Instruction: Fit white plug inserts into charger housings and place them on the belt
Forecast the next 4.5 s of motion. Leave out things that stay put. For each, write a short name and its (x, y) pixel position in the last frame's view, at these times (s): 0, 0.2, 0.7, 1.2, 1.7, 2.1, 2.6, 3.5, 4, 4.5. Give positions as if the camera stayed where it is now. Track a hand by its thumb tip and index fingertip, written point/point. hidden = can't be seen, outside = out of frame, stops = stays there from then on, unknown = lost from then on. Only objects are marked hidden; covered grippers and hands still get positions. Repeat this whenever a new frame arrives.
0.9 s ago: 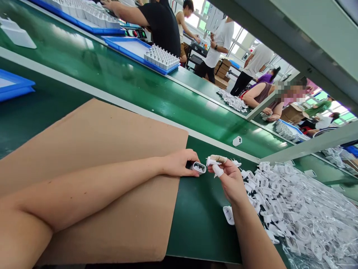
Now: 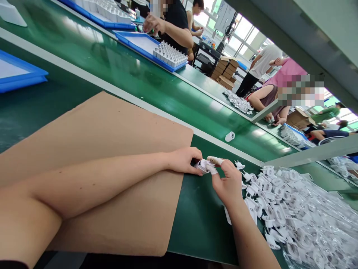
white charger housing: (200, 166) (199, 166) (211, 176) (208, 124) (119, 84) stops
white plug insert: (205, 164) (203, 165) (226, 182) (227, 127) (218, 116) stops
white charger housing: (230, 137) (230, 137) (230, 137) (230, 137) (217, 129) (224, 159) (214, 170) (209, 166) stops
white plug insert: hidden hidden hidden (233, 167) (235, 162) (237, 164) (220, 167) (215, 165) stops
left hand: (203, 176)/(199, 170) (203, 176)/(198, 170) (204, 176)/(199, 168) (200, 125)/(196, 122) (204, 128)/(212, 118) (214, 153)/(211, 145) (214, 176)/(210, 167) stops
right hand: (213, 168)/(206, 159) (211, 169)/(205, 161) (210, 170)/(205, 163) (237, 169)/(235, 162) (240, 164)/(235, 156) (248, 165)/(238, 158) (225, 168)/(224, 161) (218, 169)/(220, 158) (218, 170)/(213, 162) (220, 169)/(215, 161)

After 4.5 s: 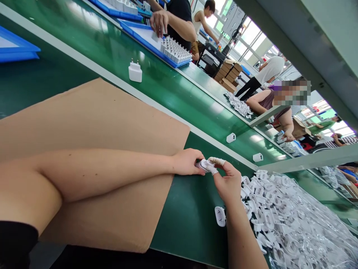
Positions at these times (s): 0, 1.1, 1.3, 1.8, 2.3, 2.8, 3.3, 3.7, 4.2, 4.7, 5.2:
white charger housing: (201, 164) (198, 163) (198, 163) (199, 164) (199, 163) (203, 167) (236, 133) (228, 133) stops
white plug insert: (206, 164) (203, 163) (202, 163) (203, 164) (202, 164) (209, 168) (245, 132) (234, 129) stops
white charger housing: (231, 137) (231, 137) (231, 137) (231, 137) (231, 137) (231, 137) (231, 137) (187, 107) (198, 110) (202, 170) (196, 166)
white plug insert: hidden hidden hidden hidden hidden hidden (232, 189) (223, 177) (219, 168) (210, 165) (200, 166)
left hand: (206, 174)/(202, 167) (206, 174)/(202, 167) (206, 174)/(202, 167) (205, 174)/(201, 168) (205, 174)/(202, 167) (205, 175)/(204, 167) (210, 129)/(209, 121) (180, 112)/(184, 99) (190, 118)/(185, 103) (202, 180)/(199, 167) (200, 177)/(195, 169)
right hand: (213, 168)/(209, 160) (214, 169)/(208, 160) (213, 169)/(208, 160) (214, 169)/(209, 160) (215, 170)/(208, 160) (212, 169)/(208, 160) (237, 189)/(230, 181) (225, 181)/(219, 171) (222, 171)/(225, 159) (214, 168)/(214, 159) (213, 170)/(205, 161)

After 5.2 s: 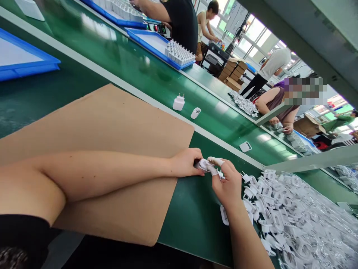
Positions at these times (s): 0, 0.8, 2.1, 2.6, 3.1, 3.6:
white charger housing: (200, 164) (204, 169) (106, 60) stops
white plug insert: (205, 164) (206, 165) (102, 51) stops
white charger housing: (196, 113) (196, 113) (204, 153) (205, 170) (201, 165) (198, 164)
white plug insert: hidden hidden (218, 158) (217, 161) (207, 166) (206, 165)
left hand: (205, 175)/(200, 168) (205, 176)/(200, 168) (201, 155)/(196, 141) (205, 178)/(205, 168) (205, 177)/(200, 169) (205, 177)/(199, 169)
right hand: (217, 169)/(209, 160) (215, 171)/(206, 163) (225, 164)/(223, 155) (224, 163)/(223, 156) (212, 169)/(209, 161) (213, 169)/(206, 163)

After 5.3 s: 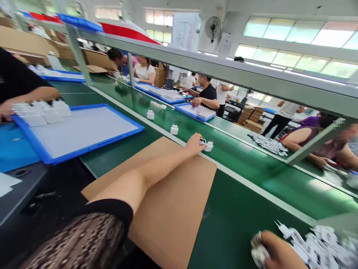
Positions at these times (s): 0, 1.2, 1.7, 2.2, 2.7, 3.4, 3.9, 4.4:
white charger housing: (202, 141) (222, 197) (219, 196) (221, 198) (228, 198) (231, 201) (228, 196) (224, 154)
white plug insert: (259, 254) (228, 198) (224, 197) (226, 200) (230, 199) (235, 198) (228, 192) (226, 152)
left hand: (206, 146)/(203, 140) (229, 215)/(226, 209) (228, 214)/(224, 208) (229, 213)/(225, 209) (226, 204)/(231, 202) (229, 211)/(235, 200) (229, 200)/(226, 192) (227, 157)/(225, 153)
right hand: (256, 248)/(252, 247) (236, 207)/(233, 196) (236, 207)/(228, 197) (235, 208)/(229, 199) (229, 208)/(232, 195) (229, 206)/(232, 197) (285, 241)/(276, 226) (278, 238)/(270, 225)

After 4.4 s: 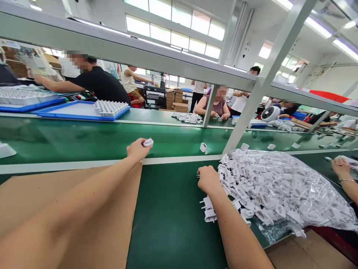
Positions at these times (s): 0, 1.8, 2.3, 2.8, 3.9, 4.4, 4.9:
white charger housing: (148, 144) (95, 146) stops
white plug insert: (149, 141) (93, 141) (93, 141) (93, 141) (93, 141) (93, 141) hidden
white charger housing: (204, 148) (204, 148) (204, 148) (165, 150) (153, 192) (152, 191) (158, 193)
white plug insert: (200, 174) (159, 196) (168, 199) (183, 170) (141, 190) (147, 188) (160, 190)
right hand: (203, 181)/(198, 177) (169, 204)/(161, 203) (175, 204)/(162, 203) (180, 168)/(181, 166) (172, 189)/(159, 184) (172, 191)/(163, 191) (172, 194)/(164, 188)

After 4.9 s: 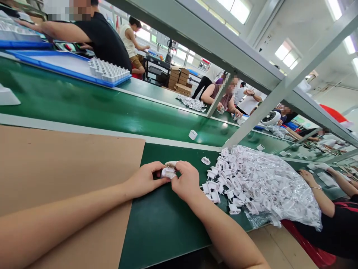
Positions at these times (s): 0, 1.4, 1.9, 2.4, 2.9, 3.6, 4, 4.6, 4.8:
white charger housing: (167, 173) (41, 102) stops
white plug insert: (169, 171) (37, 94) stops
white charger housing: (193, 134) (193, 134) (179, 144) (163, 163) (156, 164) (154, 168) (149, 169) (150, 169) (156, 165)
white plug insert: hidden hidden (190, 177) (186, 166) (177, 163) (174, 163) (165, 168) (167, 168) (169, 159)
left hand: (170, 178)/(168, 174) (176, 133)/(168, 120) (170, 146)/(171, 133) (164, 175)/(167, 159) (165, 175)/(167, 169) (166, 176)/(167, 169) (167, 176)/(162, 174) (168, 176)/(164, 173) (168, 169)/(169, 160)
right hand: (174, 177)/(168, 169) (186, 172)/(186, 168) (189, 183)/(187, 167) (180, 171)/(186, 160) (175, 164)/(179, 155) (172, 164)/(174, 153) (173, 169)/(162, 166) (173, 171)/(165, 164) (175, 171)/(179, 148)

